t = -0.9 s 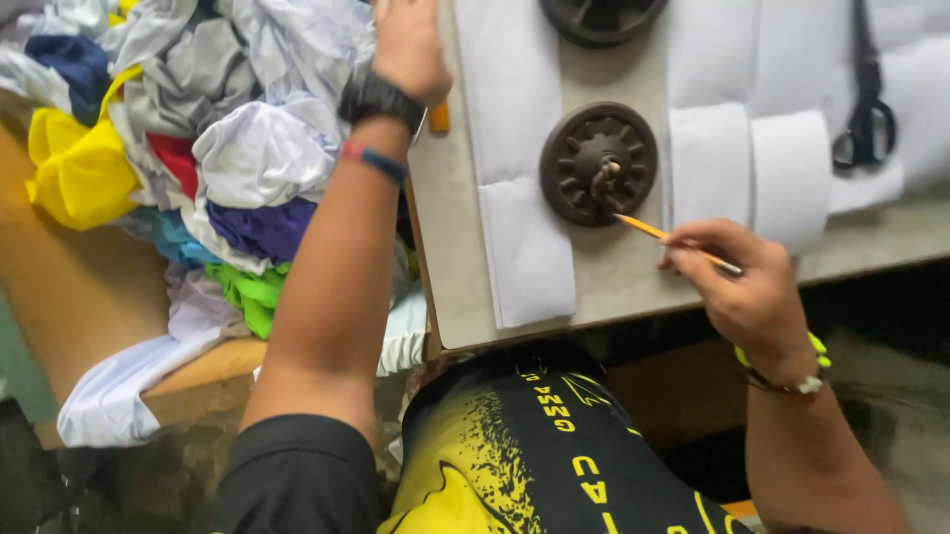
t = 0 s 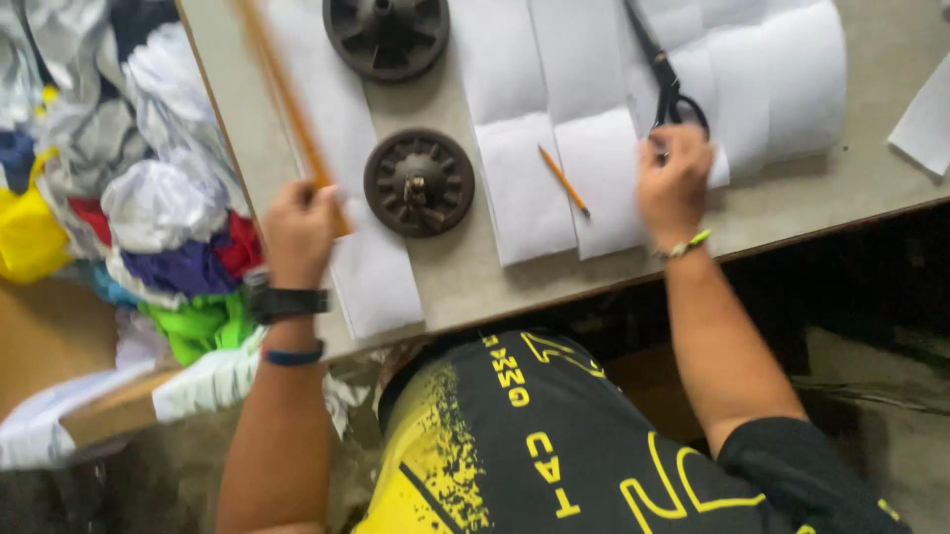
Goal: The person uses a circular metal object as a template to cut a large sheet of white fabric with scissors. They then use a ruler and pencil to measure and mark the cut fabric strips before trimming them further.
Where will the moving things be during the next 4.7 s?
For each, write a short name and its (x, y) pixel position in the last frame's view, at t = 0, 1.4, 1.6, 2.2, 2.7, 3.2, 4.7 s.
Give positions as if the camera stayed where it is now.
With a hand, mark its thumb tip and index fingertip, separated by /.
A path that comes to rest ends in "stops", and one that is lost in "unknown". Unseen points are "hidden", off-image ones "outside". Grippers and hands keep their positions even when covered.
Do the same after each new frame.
black-handled scissors: (663, 80) (403, 424) (379, 416) (347, 393) (345, 387) (341, 386) (320, 348)
long white fabric strip: (350, 171) (394, 276) (397, 286) (400, 296) (400, 296) (400, 296) (394, 282)
left hand: (333, 184)/(323, 186) (350, 328)/(350, 342) (351, 328)/(348, 345) stops
right hand: (644, 141)/(653, 138) (426, 472)/(432, 474) (403, 466)/(407, 465) (370, 441)/(374, 441) (369, 431)/(372, 434) (366, 431)/(373, 442) (342, 388)/(352, 403)

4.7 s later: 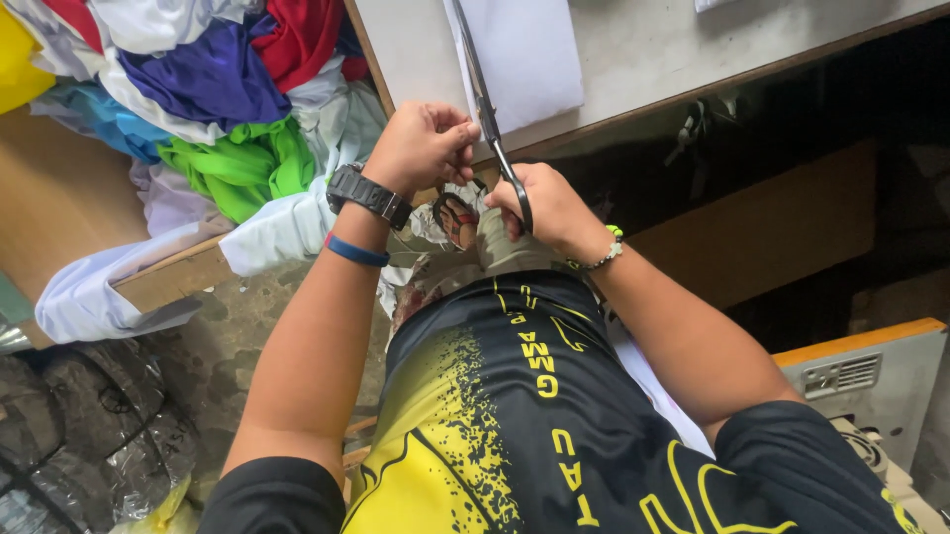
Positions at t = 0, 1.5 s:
black-handled scissors: (487, 116) (463, 24)
long white fabric strip: (522, 62) (512, 10)
right hand: (488, 199)/(506, 216) (461, 108)/(476, 129)

